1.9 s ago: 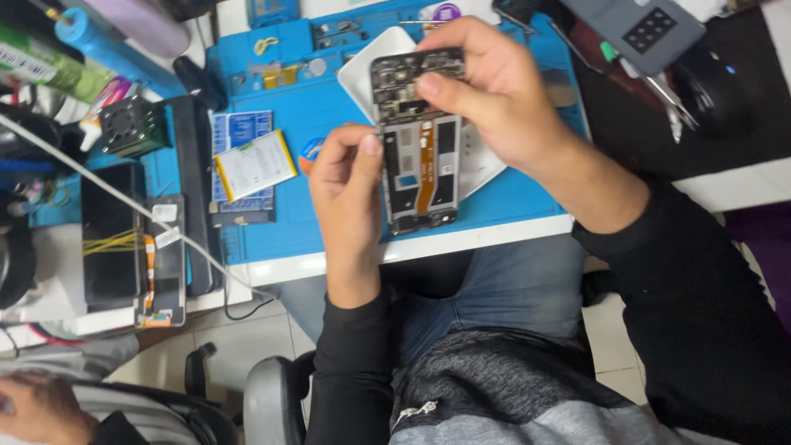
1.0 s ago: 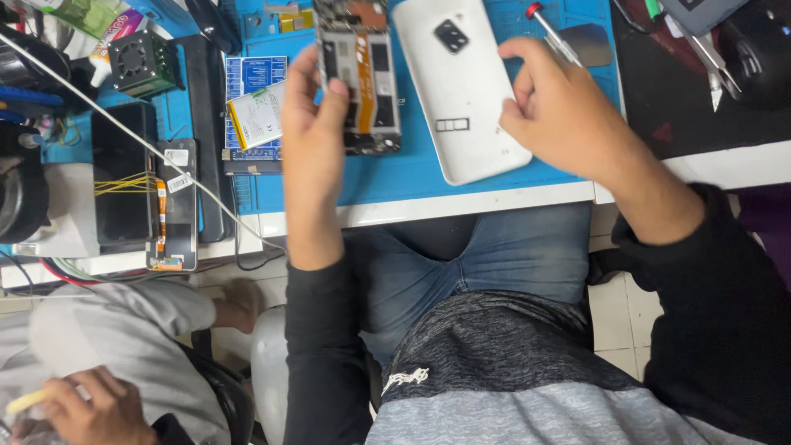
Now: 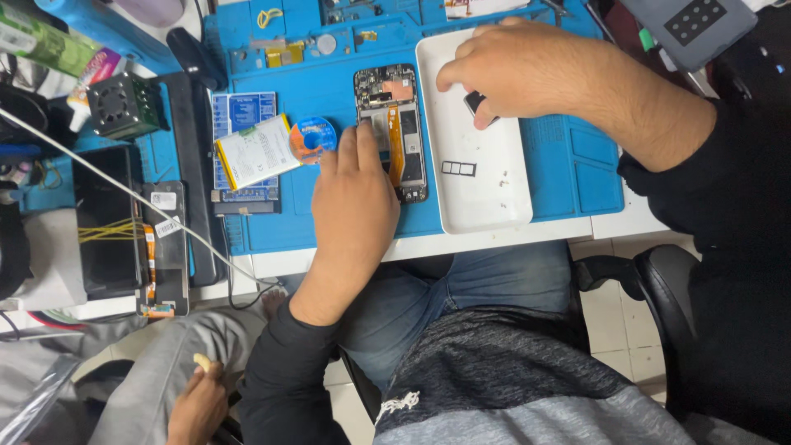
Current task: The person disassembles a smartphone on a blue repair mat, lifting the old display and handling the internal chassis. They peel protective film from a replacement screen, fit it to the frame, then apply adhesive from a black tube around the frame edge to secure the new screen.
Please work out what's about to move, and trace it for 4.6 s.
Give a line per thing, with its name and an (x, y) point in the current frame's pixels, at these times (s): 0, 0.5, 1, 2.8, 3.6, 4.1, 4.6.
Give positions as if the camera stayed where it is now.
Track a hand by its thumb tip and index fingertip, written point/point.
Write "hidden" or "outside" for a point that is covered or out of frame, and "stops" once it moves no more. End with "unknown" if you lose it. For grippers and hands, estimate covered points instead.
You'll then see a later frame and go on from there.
phone chassis with orange flex cable: (391, 133) (388, 134) (388, 134) (389, 129) (431, 129) stops
white plastic tray: (475, 133) (471, 132) (492, 137) hidden (276, 19) stops
black plastic phone frame: hidden hidden hidden (574, 76) (548, 133) (497, 108) (512, 102)
left hand: (374, 174)/(361, 124) (473, 251)/(459, 198) (488, 251)/(484, 236) (423, 187)/(378, 146) (476, 99)/(464, 44) (422, 80)/(413, 61) (426, 109)/(414, 104)
right hand: (482, 124)/(447, 82) (531, 5)/(549, 12) (572, 34)/(618, 0) (554, 69)/(536, 18) (522, 71)/(463, 96) (553, 92)/(528, 84) (543, 127)/(547, 80)

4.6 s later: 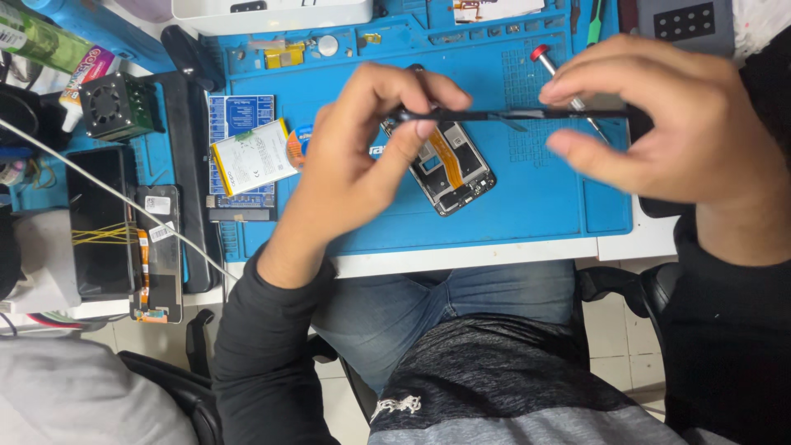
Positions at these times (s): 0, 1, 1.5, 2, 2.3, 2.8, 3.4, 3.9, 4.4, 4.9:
black plastic phone frame: (519, 116) (452, 156) (447, 145) (476, 142) (486, 165) (485, 160) (486, 150) (487, 146) (491, 156) (493, 156)
left hand: (428, 122)/(416, 116) (401, 110)/(410, 97) (403, 100)/(413, 89) (423, 105)/(414, 96) (447, 125)/(448, 108) (456, 136)/(448, 119) (461, 131)/(450, 109) (457, 127)/(445, 117) (462, 129)/(455, 117) (464, 130)/(467, 115)

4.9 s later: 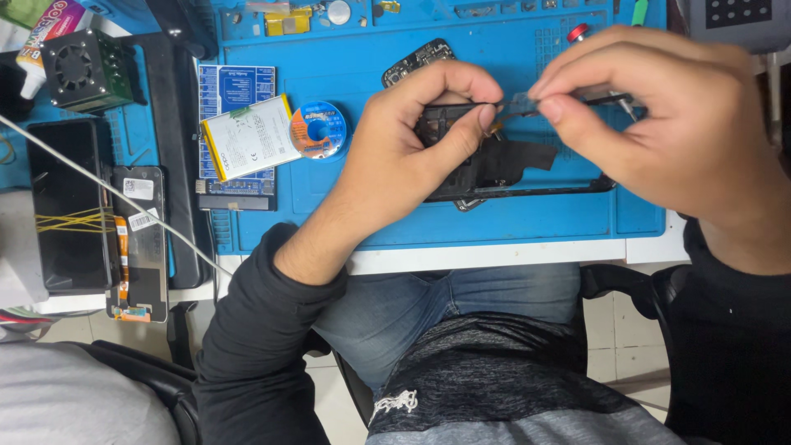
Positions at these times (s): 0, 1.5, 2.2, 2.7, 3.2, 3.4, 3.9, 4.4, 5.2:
black plastic phone frame: (519, 148) (506, 167) (508, 161) (512, 153) (516, 152) (519, 155) (520, 157) (519, 159) (523, 165)
left hand: (487, 118)/(492, 101) (477, 131)/(485, 106) (478, 123)/(483, 103) (480, 121)/(488, 103) (492, 129)/(492, 105) (488, 128)/(490, 109) (477, 130)/(479, 111) (481, 133)/(481, 116) (493, 141)/(491, 124)
right hand: (540, 101)/(553, 85) (581, 52)/(582, 32) (565, 112)/(553, 109) (515, 124)/(528, 106) (509, 116)/(527, 103) (510, 124)/(524, 101) (564, 115)/(555, 89) (554, 129)/(550, 110) (511, 139)/(527, 118)

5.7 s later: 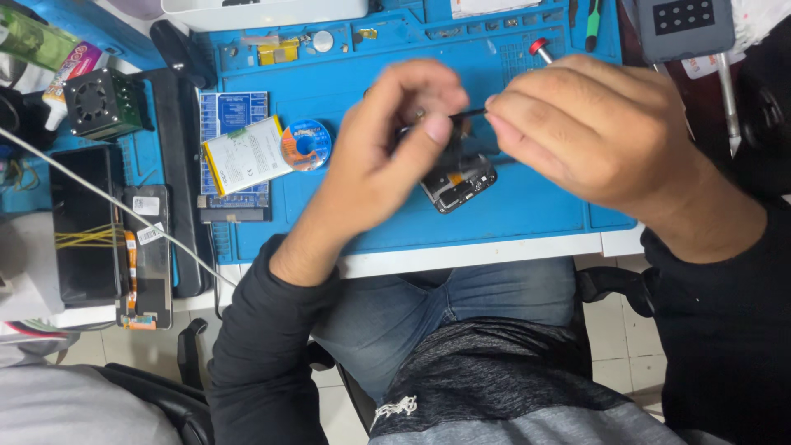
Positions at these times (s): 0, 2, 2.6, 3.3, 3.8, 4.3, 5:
phone chassis with orange flex cable: (445, 161) (445, 161) (445, 161) (445, 161) (445, 161) (445, 161) (468, 171)
black plastic phone frame: (494, 126) (532, 48) stops
left hand: (441, 116)/(444, 85) (727, 439)/(769, 399) outside outside outside outside (413, 207)/(411, 122)
right hand: (487, 112)/(500, 99) (282, 131)/(267, 84) unknown

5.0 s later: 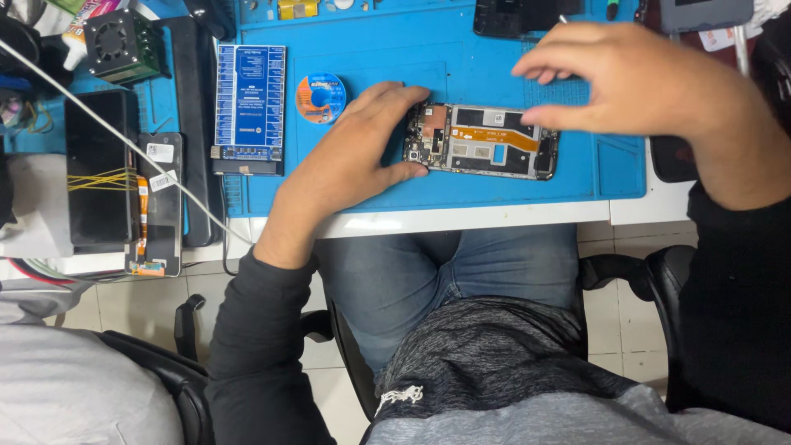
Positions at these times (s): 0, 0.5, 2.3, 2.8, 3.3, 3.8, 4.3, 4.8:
phone chassis with orange flex cable: (480, 140) (476, 108) (418, 132) stops
blue and orange solder spool: (320, 98) (320, 98) (310, 92) (293, 71) (304, 72) stops
replacement screen with silver back: hidden hidden hidden hidden outside (499, 151) (507, 180) (520, 169)
silver craft knife: hidden hidden (749, 72) (749, 72) (749, 72) (749, 72) (747, 83) (762, 157)
left hand: (421, 179)/(425, 91) (420, 164)/(404, 74) (340, 130)/(338, 95) (316, 115)/(314, 87) (455, 101)/(395, 25) (498, 114)/(513, 61) (483, 136)/(512, 100) (501, 164)/(511, 67)
right hand: (532, 129)/(525, 72) (515, 160)/(511, 63) unknown

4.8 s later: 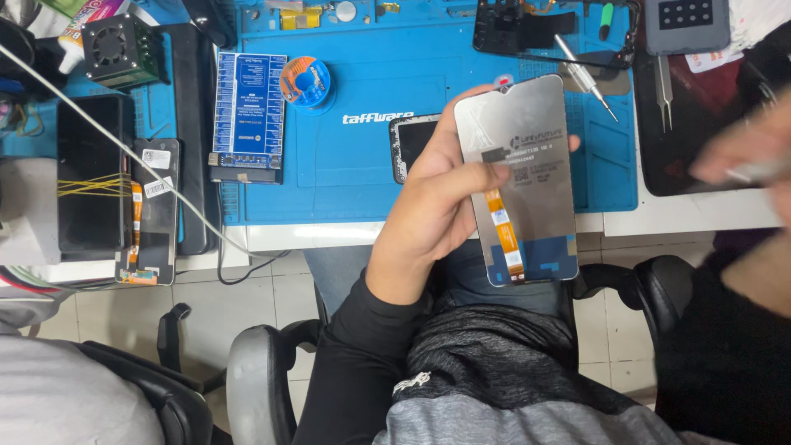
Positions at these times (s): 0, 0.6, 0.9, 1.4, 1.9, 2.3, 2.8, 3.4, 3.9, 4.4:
replacement screen with silver back: (517, 180) (518, 208) (518, 214) (520, 217) (518, 202) (517, 216) (501, 247) (491, 251) (491, 256) (497, 251)
silver craft knife: (754, 173) (620, 152) (620, 155) (612, 156) (631, 122) (551, 222) (534, 248) (538, 247) (537, 263) (523, 253)
left hand: (499, 175)/(508, 81) (496, 220)/(499, 119) (500, 221)/(500, 129) (497, 217)/(505, 124) (502, 197)/(508, 115) (511, 207)/(517, 124) (498, 228)/(536, 140) (497, 227)/(542, 144) (499, 233)/(539, 146) (496, 228)/(535, 144)
right hand: (663, 140)/(685, 106) (581, 189)/(614, 161) (567, 196)/(604, 169) (562, 203)/(598, 171) (571, 182)/(587, 151) (572, 176)/(524, 170) (544, 197)/(520, 184) (552, 213)/(523, 199) (548, 221)/(538, 204) (540, 217)/(530, 198)

